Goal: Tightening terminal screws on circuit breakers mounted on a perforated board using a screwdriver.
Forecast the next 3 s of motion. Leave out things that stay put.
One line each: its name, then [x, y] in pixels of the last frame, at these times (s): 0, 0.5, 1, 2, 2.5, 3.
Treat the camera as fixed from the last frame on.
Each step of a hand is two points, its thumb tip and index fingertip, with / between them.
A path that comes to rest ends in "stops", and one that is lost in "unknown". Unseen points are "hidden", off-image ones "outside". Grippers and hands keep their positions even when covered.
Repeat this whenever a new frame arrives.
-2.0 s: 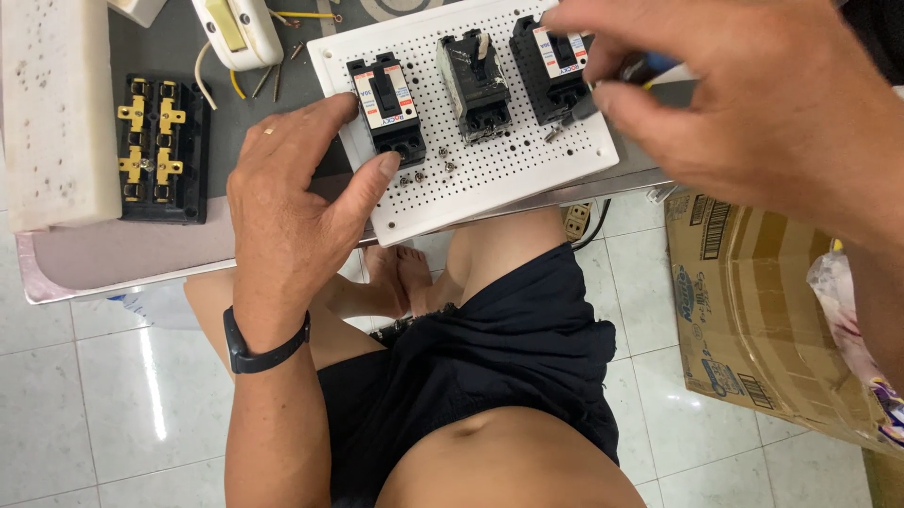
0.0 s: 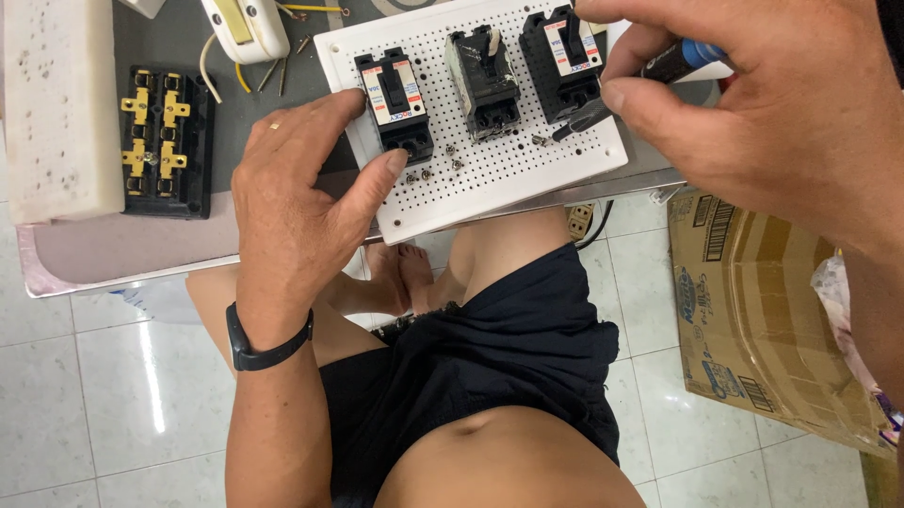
black and blue marker pen: [653, 75] [653, 67] [646, 49] [609, 30] [616, 35] [620, 46]
right hand: [636, 52]/[588, 5] [637, 53]/[595, 18] [611, 47]/[627, 51] [576, 51]/[581, 52] [586, 50]/[588, 47] [597, 51]/[588, 35]

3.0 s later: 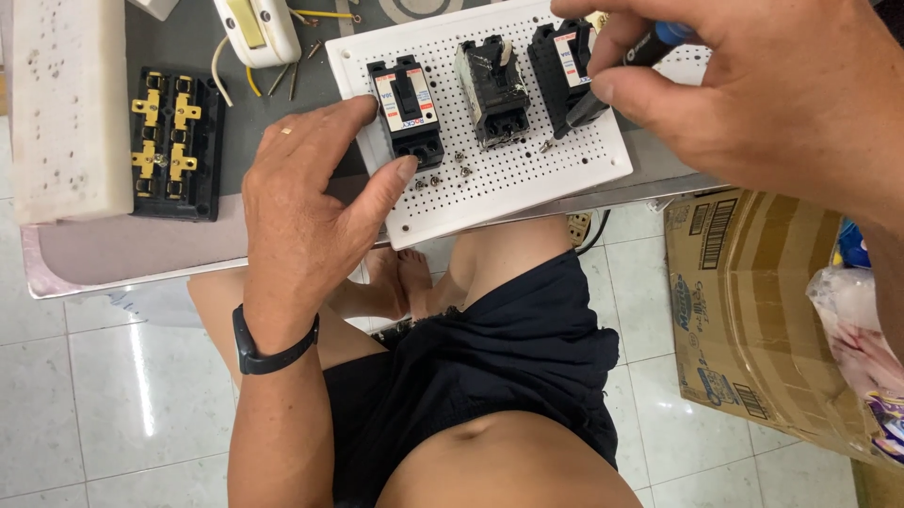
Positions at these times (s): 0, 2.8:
right hand: [612, 62]/[604, 46] [590, 87]/[576, 32]

